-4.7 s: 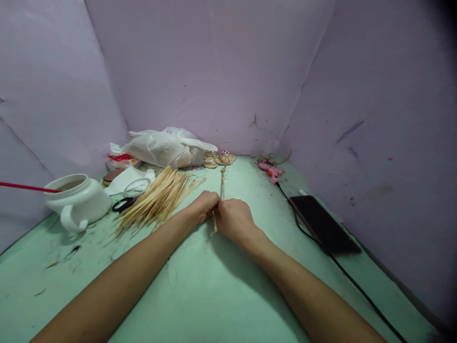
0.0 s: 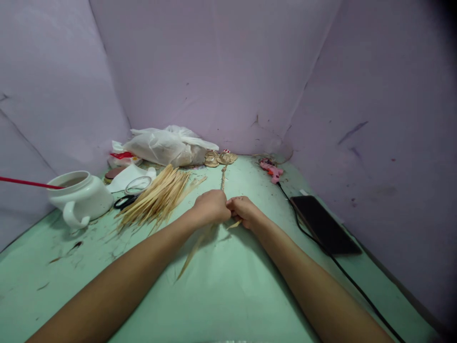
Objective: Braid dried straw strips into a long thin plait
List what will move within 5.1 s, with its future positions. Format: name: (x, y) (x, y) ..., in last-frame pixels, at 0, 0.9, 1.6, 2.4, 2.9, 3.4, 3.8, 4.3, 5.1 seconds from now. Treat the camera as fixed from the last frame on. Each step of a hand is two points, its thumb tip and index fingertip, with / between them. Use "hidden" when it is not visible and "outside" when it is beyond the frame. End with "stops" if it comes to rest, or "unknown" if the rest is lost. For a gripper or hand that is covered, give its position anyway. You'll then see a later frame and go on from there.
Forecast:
braided straw plait: (223, 186) (222, 193) (224, 193) (222, 193) (222, 194) (222, 187) (221, 193) (222, 194) (220, 198)
left hand: (223, 216)/(223, 213) (223, 206)/(225, 210) (224, 211)/(222, 212) (223, 210)/(216, 209) (219, 210)/(216, 214) unknown
right hand: (227, 210)/(225, 209) (224, 208)/(223, 208) (227, 215)/(228, 216) (222, 206)/(223, 211) (224, 210)/(225, 212) (226, 212)/(225, 210) (221, 206)/(223, 210) (225, 207)/(223, 211) (207, 180)/(209, 184)

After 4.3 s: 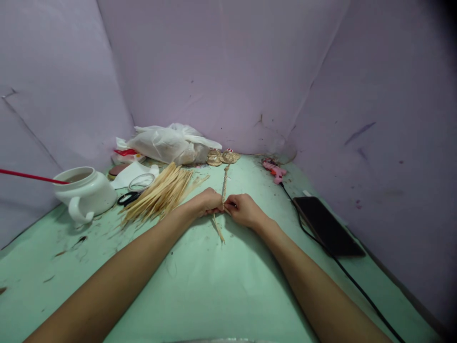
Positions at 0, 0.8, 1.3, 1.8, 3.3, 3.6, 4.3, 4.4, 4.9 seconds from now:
single dried straw strip: (200, 183) (195, 184) (195, 183) (238, 155) (253, 240) (214, 262) (196, 253) stops
right hand: (227, 206)/(225, 210) (209, 179)/(211, 183) (205, 168)/(207, 169) (223, 139)/(225, 139) (227, 208)/(229, 210) (226, 216)/(221, 218) (229, 209)/(226, 210) (227, 206)/(227, 207) (224, 209)/(226, 213)

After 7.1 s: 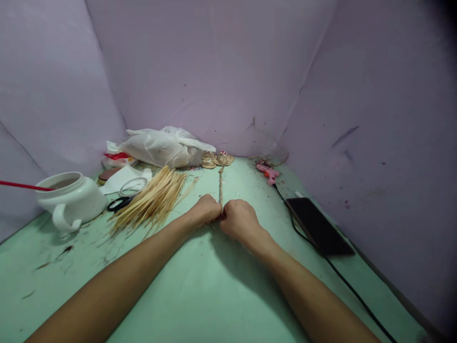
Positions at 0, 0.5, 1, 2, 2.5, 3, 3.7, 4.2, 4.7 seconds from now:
left hand: (220, 216)/(218, 216) (217, 217)/(217, 216) (217, 214)/(215, 216) (225, 227)/(223, 220) (214, 198)/(213, 204) (220, 209)/(222, 213) (223, 211)/(221, 214) (219, 217)/(215, 218) unknown
right hand: (225, 221)/(224, 218) (214, 234)/(213, 234) (218, 214)/(217, 217) (225, 217)/(222, 217) (221, 216)/(219, 214) (221, 211)/(222, 216) (223, 211)/(222, 216) (226, 216)/(222, 220) (217, 231)/(215, 229)

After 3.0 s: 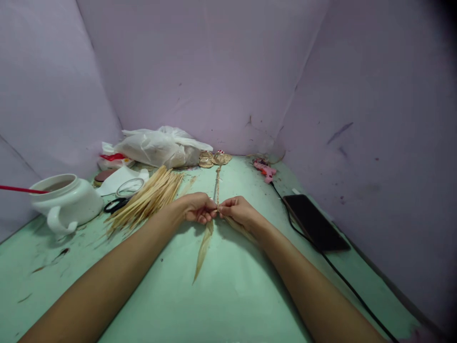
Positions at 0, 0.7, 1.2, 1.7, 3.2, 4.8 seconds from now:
right hand: (218, 210)/(220, 215) (220, 210)/(219, 215) (223, 214)/(220, 218) (214, 229)/(213, 228) (223, 218)/(224, 217) (219, 234)/(217, 233)

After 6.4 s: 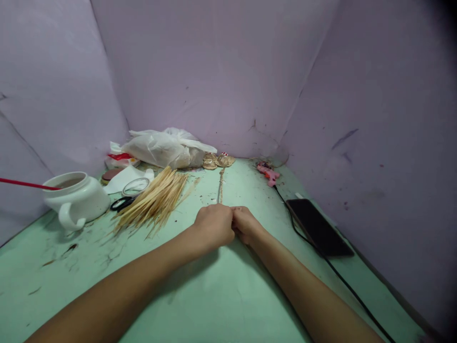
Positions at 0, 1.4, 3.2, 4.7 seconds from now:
right hand: (226, 221)/(222, 218) (225, 234)/(223, 234) (225, 223)/(224, 219) (220, 237)/(216, 240)

